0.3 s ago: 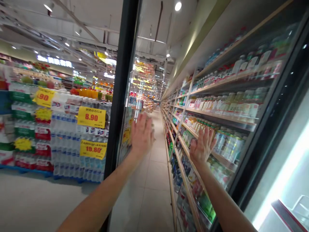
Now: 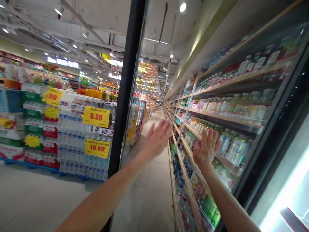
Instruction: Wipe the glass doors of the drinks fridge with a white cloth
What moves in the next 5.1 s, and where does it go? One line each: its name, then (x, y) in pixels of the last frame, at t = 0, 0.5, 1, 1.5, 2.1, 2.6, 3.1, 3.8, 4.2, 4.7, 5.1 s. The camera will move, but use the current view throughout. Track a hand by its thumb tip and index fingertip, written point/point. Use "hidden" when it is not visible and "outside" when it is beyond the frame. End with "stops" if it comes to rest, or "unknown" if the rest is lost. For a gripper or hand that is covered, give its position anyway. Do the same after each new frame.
white cloth: (163, 127) (159, 120) (158, 121) (150, 108) (177, 116) (157, 90) (170, 88) (186, 100) (179, 121) (159, 124) (159, 118)
left hand: (168, 139)/(174, 129) (165, 136)/(174, 129) (159, 129)/(166, 120) (159, 119)/(161, 107) (177, 122)/(186, 113) (168, 100)/(170, 86) (176, 98)/(179, 85) (192, 113)/(199, 102) (173, 120)/(179, 109) (160, 131)/(166, 121) (162, 127)/(167, 116)
right hand: (196, 142)/(205, 131) (195, 142)/(204, 130) (195, 139)/(204, 127) (197, 130)/(205, 118) (198, 131)/(205, 118) (201, 133)/(206, 120) (203, 133)/(206, 121) (206, 131)/(219, 120) stops

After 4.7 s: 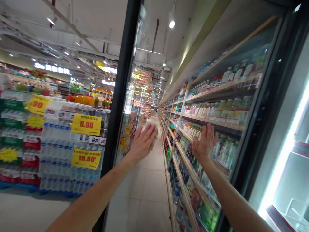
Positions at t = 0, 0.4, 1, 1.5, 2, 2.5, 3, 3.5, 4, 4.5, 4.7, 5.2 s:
white cloth: (150, 131) (150, 126) (164, 147) (146, 115) (176, 114) (186, 133) (143, 99) (160, 103) (166, 132) (141, 118) (153, 136) (164, 118)
left hand: (151, 138)/(156, 128) (153, 134)/(157, 123) (158, 145)/(168, 139) (152, 129)/(155, 118) (179, 127)/(187, 118) (183, 139)/(194, 135) (152, 106)/(152, 93) (167, 116)/(170, 104) (161, 132)/(169, 124) (148, 129)/(150, 118) (150, 136)/(156, 128) (168, 129)/(174, 119)

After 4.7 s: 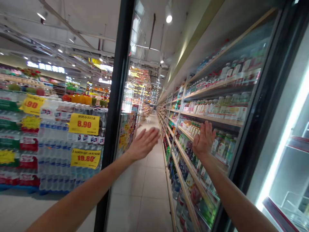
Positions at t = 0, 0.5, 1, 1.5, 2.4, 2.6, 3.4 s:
white cloth: (151, 135) (162, 116) (169, 106) (179, 117) (137, 99) (166, 126) (155, 137)
left hand: (148, 135)/(154, 126) (166, 127)/(173, 117) (174, 120)/(181, 110) (173, 118)/(181, 110) (148, 109)/(150, 98) (160, 126)/(167, 119) (152, 139)/(160, 131)

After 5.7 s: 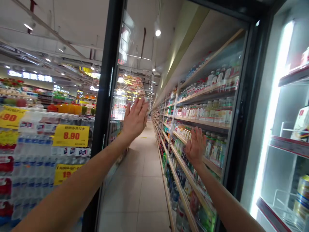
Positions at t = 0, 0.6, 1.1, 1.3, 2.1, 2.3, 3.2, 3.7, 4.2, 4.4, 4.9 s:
white cloth: (142, 109) (161, 127) (210, 119) (181, 122) (225, 136) (191, 134) (174, 142) (190, 150) (204, 144) (191, 154) (173, 144)
left hand: (150, 121)/(153, 110) (163, 133)/(164, 119) (155, 130)/(154, 114) (155, 130)/(154, 115) (155, 132)/(156, 118) (161, 140)/(160, 125) (152, 144)/(152, 131) stops
right hand: (189, 141)/(192, 129) (170, 141)/(168, 127) (201, 121)/(204, 112) (177, 127)/(180, 115) (214, 136)/(220, 128) (190, 144)/(187, 134) (171, 150)/(169, 141) (188, 156)/(188, 146) (194, 150)/(198, 140) (187, 158)/(188, 147) (173, 151)/(170, 142)

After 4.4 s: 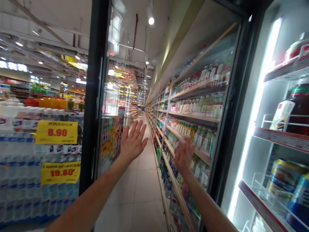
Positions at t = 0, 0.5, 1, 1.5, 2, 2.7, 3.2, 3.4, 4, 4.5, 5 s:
white cloth: (184, 146) (167, 137) (195, 124) (209, 124) (199, 109) (199, 108) (168, 101) (173, 96) (170, 123) (190, 121) (202, 140)
right hand: (181, 149)/(182, 139) (167, 143)/(164, 135) (190, 128)/(195, 117) (201, 125)/(210, 116) (190, 115)/(197, 104) (193, 114)/(196, 103) (166, 108)/(163, 96) (168, 106)/(170, 92) (169, 128)/(165, 119) (180, 131)/(184, 120) (194, 145)/(201, 135)

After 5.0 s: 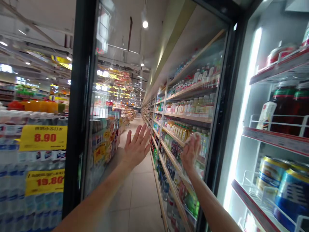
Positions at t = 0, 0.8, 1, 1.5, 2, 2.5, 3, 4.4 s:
white cloth: (194, 140) (189, 155) (158, 151) (159, 126) (127, 125) (105, 173) (145, 143) (193, 143)
left hand: (150, 143)/(150, 129) (132, 157)/(131, 144) (133, 156)/(131, 144) (113, 156)/(110, 143) (95, 162)/(88, 148) (97, 161)/(90, 146) (122, 148)/(117, 134) (133, 148)/(131, 136)
right hand: (187, 146)/(193, 136) (183, 158)/(190, 149) (158, 157)/(155, 148) (151, 139)/(150, 129) (127, 140)/(121, 130) (111, 175)/(98, 174) (147, 152)/(140, 146) (187, 148)/(190, 138)

